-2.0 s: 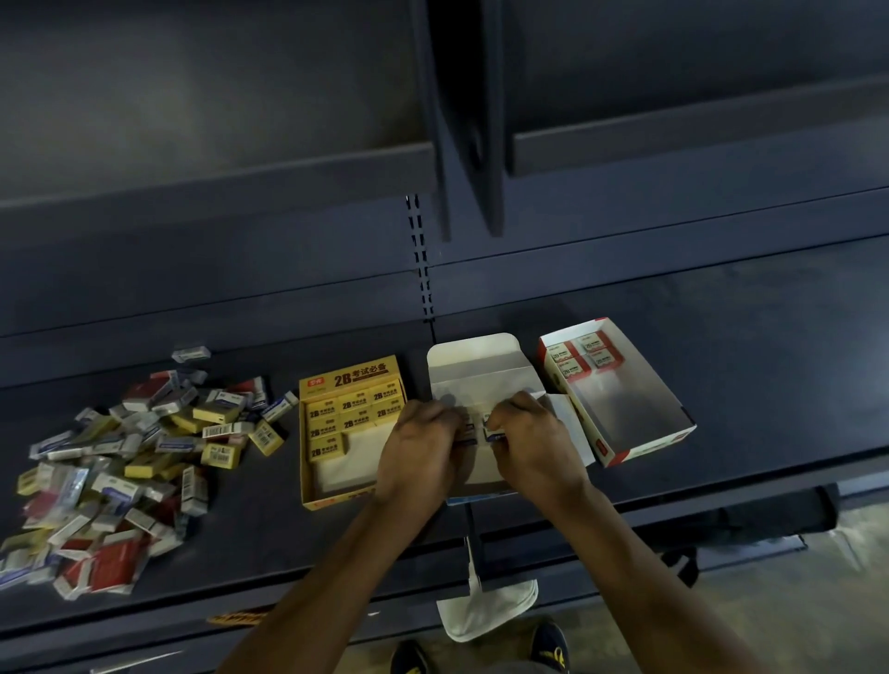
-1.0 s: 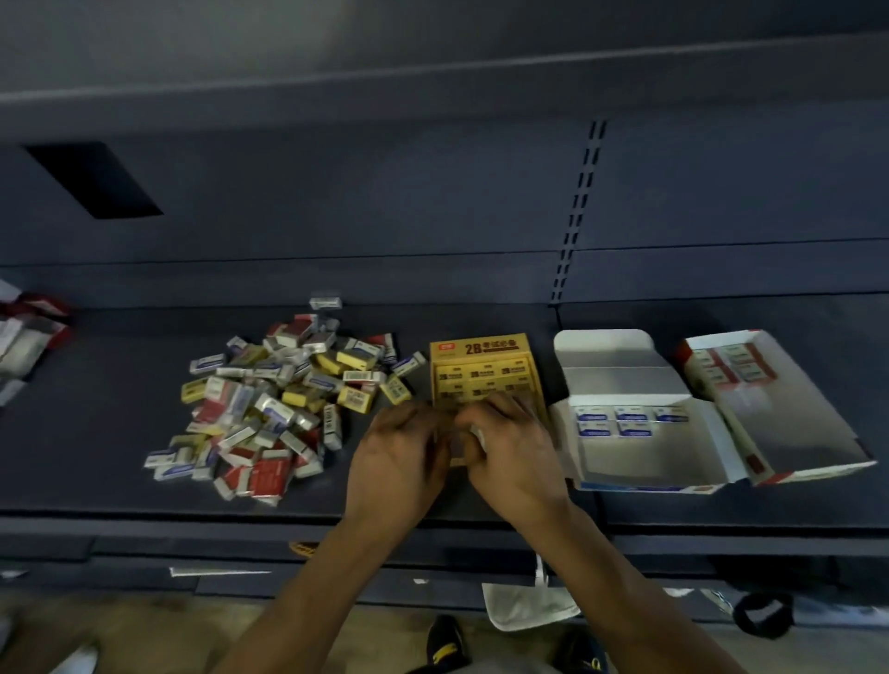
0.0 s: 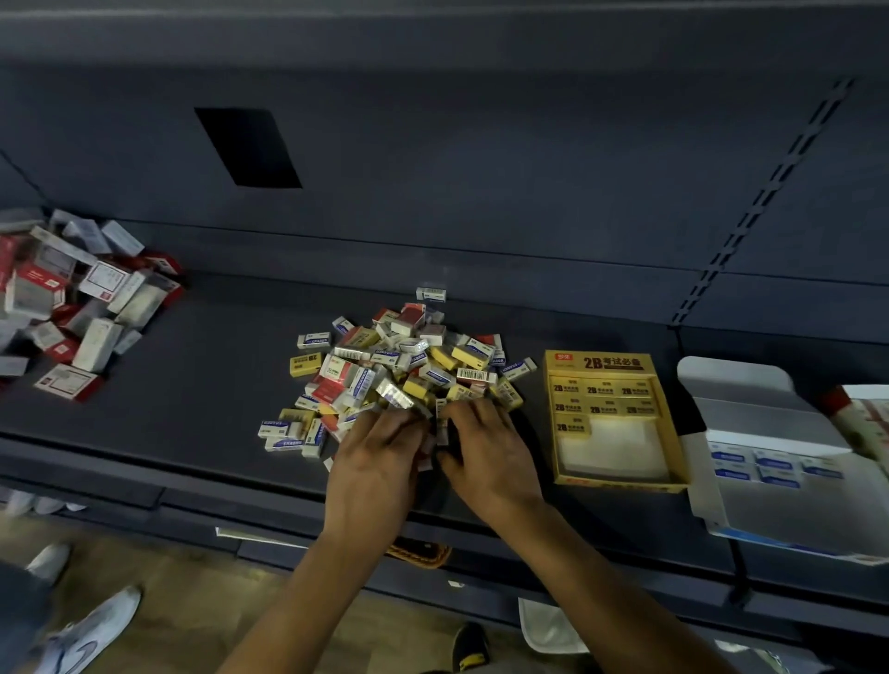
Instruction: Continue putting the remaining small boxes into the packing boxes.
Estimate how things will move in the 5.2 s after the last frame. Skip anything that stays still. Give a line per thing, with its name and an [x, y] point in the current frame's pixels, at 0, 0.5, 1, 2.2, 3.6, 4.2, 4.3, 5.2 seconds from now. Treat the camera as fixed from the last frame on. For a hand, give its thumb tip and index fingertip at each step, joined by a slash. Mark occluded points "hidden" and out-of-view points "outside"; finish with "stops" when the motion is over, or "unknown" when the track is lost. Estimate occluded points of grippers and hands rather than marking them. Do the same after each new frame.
red-sleeved eraser: [442, 421] [459, 418] [512, 409] [726, 449] outside [887, 458] [888, 458] hidden
blue and white eraser: hidden [430, 427] [466, 423] [697, 448] [881, 482] [881, 490] [886, 494] outside
left hand: [409, 457]/[421, 436] [415, 448]/[423, 418] [455, 438]/[458, 411] [658, 470]/[676, 438] [814, 497]/[831, 471] [819, 501]/[830, 473] [823, 502]/[834, 474] [884, 475]/[839, 448]
right hand: [439, 446]/[440, 407] [478, 420]/[458, 398] [512, 422]/[511, 392] [721, 466]/[724, 429] outside outside/[882, 426] outside/[883, 426] [876, 463]/[845, 450]

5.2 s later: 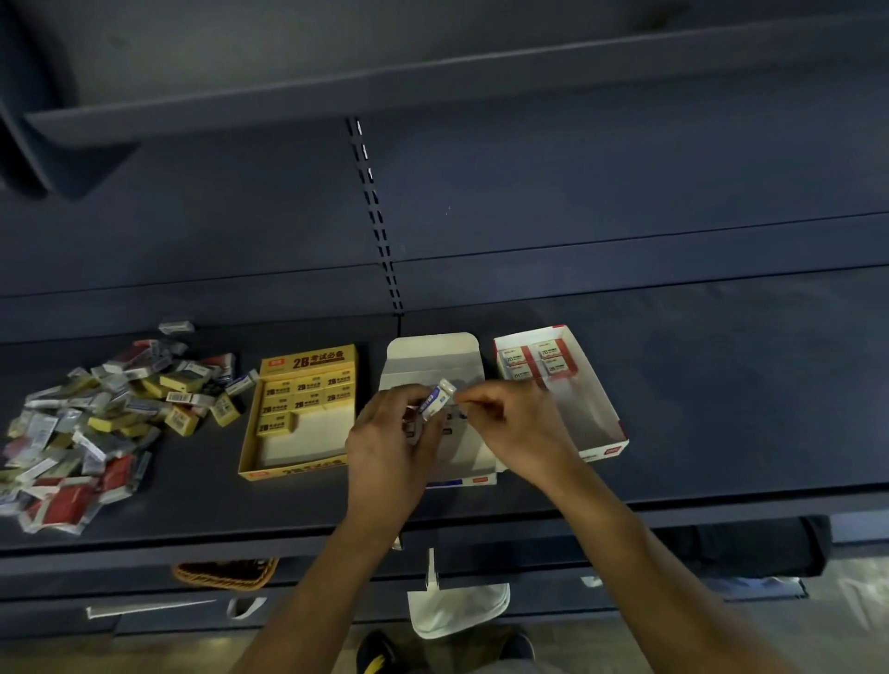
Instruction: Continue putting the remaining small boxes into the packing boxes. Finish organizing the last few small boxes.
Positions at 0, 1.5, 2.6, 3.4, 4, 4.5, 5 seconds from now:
blue and white eraser: [436, 400] [469, 420] hidden [472, 429] stops
red-sleeved eraser: hidden hidden hidden hidden [69, 502] [79, 484] [127, 449]
red-sleeved eraser: [121, 477] [121, 477] [121, 477] [121, 477] [121, 478] [156, 455] [191, 430]
left hand: [443, 410]/[432, 395] [423, 446]/[428, 426] [403, 445]/[414, 438] [186, 490]/[186, 463] [84, 522]/[59, 488] [75, 503]/[70, 480] [102, 446]/[118, 434]
right hand: [460, 401]/[449, 395] [473, 419]/[463, 406] [452, 422]/[447, 406] [219, 468]/[217, 453] [95, 512]/[114, 460] [148, 464]/[138, 444] [192, 409]/[189, 417]

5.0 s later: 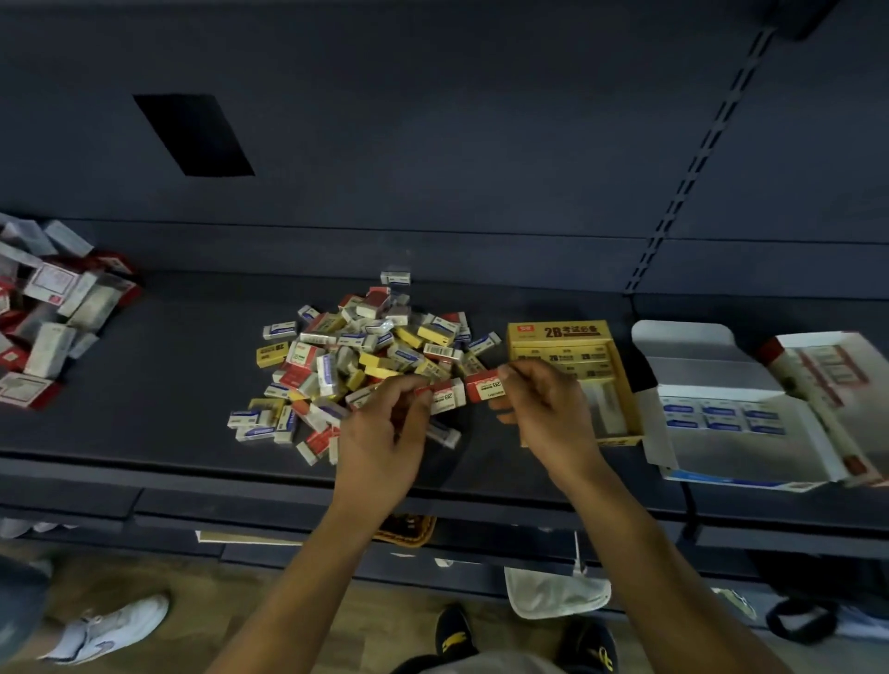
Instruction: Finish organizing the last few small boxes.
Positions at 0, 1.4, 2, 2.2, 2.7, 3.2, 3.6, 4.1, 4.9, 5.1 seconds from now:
red-sleeved eraser: [444, 397] [604, 397] [660, 398] [687, 399] [771, 398] [876, 389] [851, 410] [838, 412] [834, 417] [829, 418]
red-sleeved eraser: [486, 386] [646, 398] [705, 404] [728, 404] [822, 404] [881, 389] [866, 391] [850, 391] [843, 397] [846, 398]
left hand: [424, 391]/[431, 381] [630, 407]/[615, 380] [679, 415]/[672, 380] [697, 416]/[720, 389] [775, 417]/[789, 388] outside/[882, 375] [883, 416]/[829, 385] [851, 415]/[809, 378] [837, 420]/[809, 375] [834, 421]/[803, 378]
right hand: [502, 366]/[494, 374] [644, 408]/[650, 383] [697, 415]/[694, 387] [722, 419]/[718, 387] [821, 413]/[809, 388] outside/[861, 361] [876, 396]/[847, 367] [856, 396]/[843, 363] [844, 410]/[845, 404] [847, 423]/[854, 415]

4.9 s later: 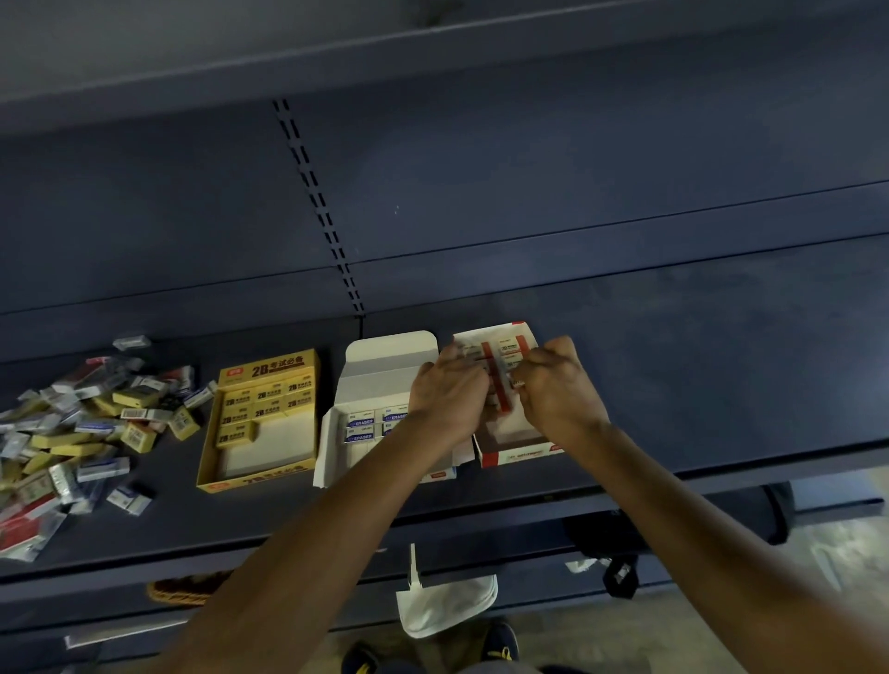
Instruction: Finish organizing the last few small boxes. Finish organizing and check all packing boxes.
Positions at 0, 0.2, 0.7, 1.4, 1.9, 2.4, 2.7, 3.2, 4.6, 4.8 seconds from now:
red-sleeved eraser: [497, 400] [493, 402] [472, 408] [467, 415] stops
red-sleeved eraser: [517, 378] [514, 380] [495, 384] stops
blue and white eraser: [129, 500] [129, 500] [129, 500] [129, 500] [132, 500] [135, 499] [138, 489] [142, 473] [282, 413] [308, 414]
blue and white eraser: [200, 396] [200, 396] [200, 396] [200, 396] [200, 396] [200, 396] [194, 398] [189, 393] [326, 399] [356, 395]
left hand: [495, 403]/[477, 366] [491, 405]/[472, 370] [482, 411]/[454, 372] [317, 432]/[321, 413] [157, 486]/[183, 459] [128, 502]/[133, 484] [152, 481]/[121, 469] [144, 466]/[138, 453] [284, 418]/[289, 407] [313, 423]/[318, 405]
right hand: [518, 390]/[519, 384] [518, 401]/[522, 394] [507, 418]/[509, 398] [357, 443]/[345, 415] [231, 468]/[219, 457] [190, 422]/[184, 418] [199, 386]/[195, 375] [195, 388]/[186, 374] [325, 405]/[319, 386] [357, 401]/[353, 383]

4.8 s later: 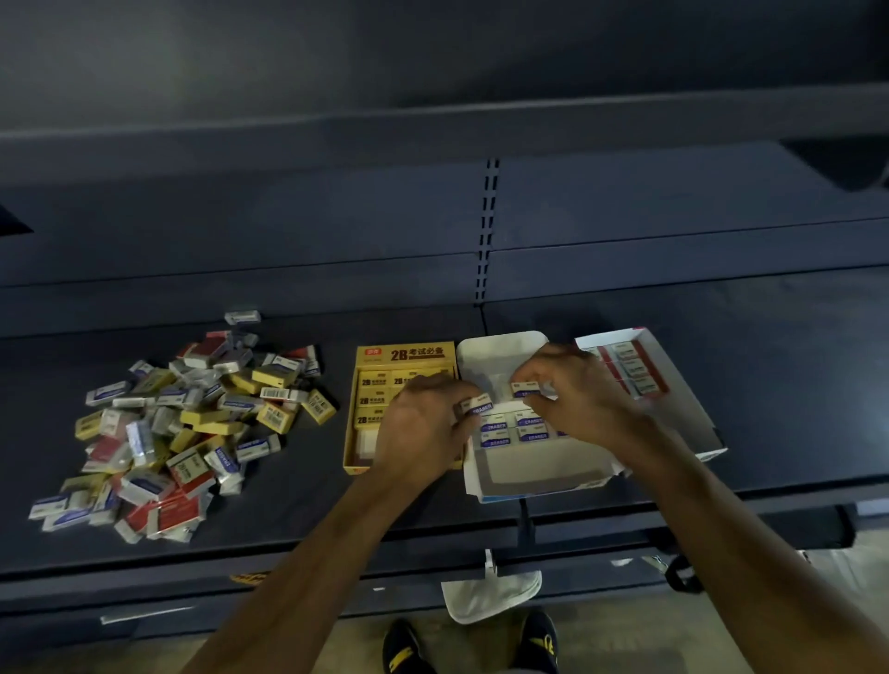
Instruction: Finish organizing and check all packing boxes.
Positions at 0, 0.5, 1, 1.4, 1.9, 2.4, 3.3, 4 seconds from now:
blue and white eraser: [476, 404] [510, 440] [504, 449] [503, 450] [503, 450] [499, 452] stops
blue and white eraser: [526, 388] [553, 416] [540, 445] stops
left hand: [481, 413]/[482, 395] [515, 453]/[518, 430] [497, 476]/[484, 451] [487, 476]/[483, 453] [483, 477]/[483, 459] [475, 444]/[473, 448] [243, 482]/[225, 469] [239, 503]/[231, 483]
right hand: [525, 394]/[514, 374] [551, 425]/[540, 414] [542, 446]/[530, 442] [537, 446]/[529, 440] [541, 454]/[538, 453] [512, 446]/[514, 444] [316, 444]/[308, 439] [252, 458]/[245, 453]

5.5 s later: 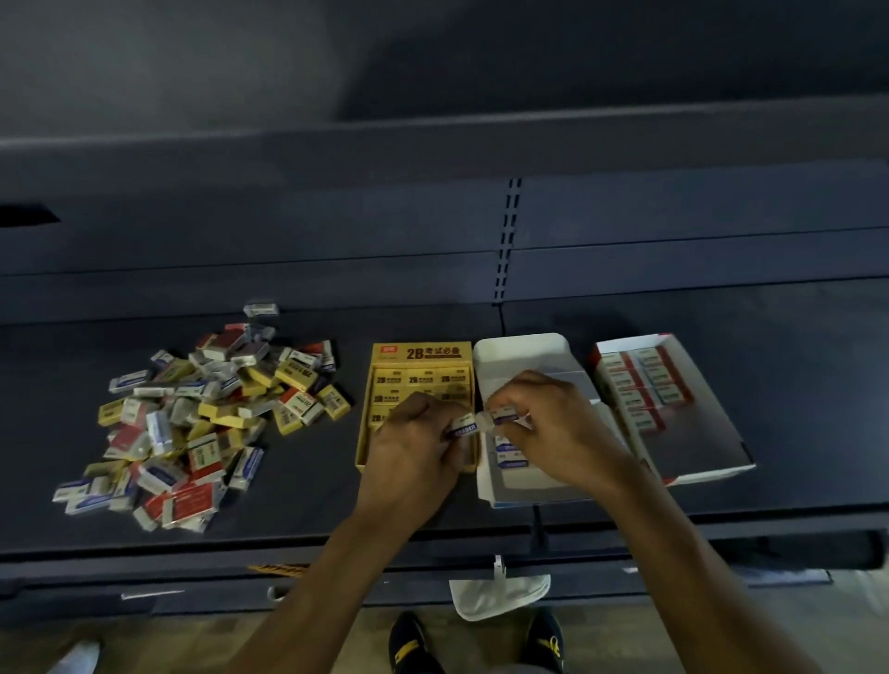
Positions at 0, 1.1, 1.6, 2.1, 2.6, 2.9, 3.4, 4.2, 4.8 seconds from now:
blue and white eraser: [464, 425] [520, 466] [518, 471] [522, 478] [519, 477] [521, 477] [522, 478] hidden hidden
blue and white eraser: [503, 416] [586, 448] [586, 454] [586, 457] [586, 457] hidden hidden [589, 454] [589, 454]
left hand: [458, 448]/[469, 420] [513, 484]/[527, 458] [514, 473]/[526, 449] [517, 470]/[527, 451] [499, 464]/[501, 447] [502, 466]/[505, 444] [521, 452]/[516, 451] [285, 417]/[295, 387] [308, 410]/[297, 383]
right hand: [494, 420]/[484, 398] [586, 462]/[587, 450] [581, 468]/[592, 454] [576, 477]/[591, 456] [574, 464]/[591, 453] [567, 458]/[581, 442] [557, 446]/[554, 442] [356, 396]/[347, 386] [332, 400]/[323, 370]

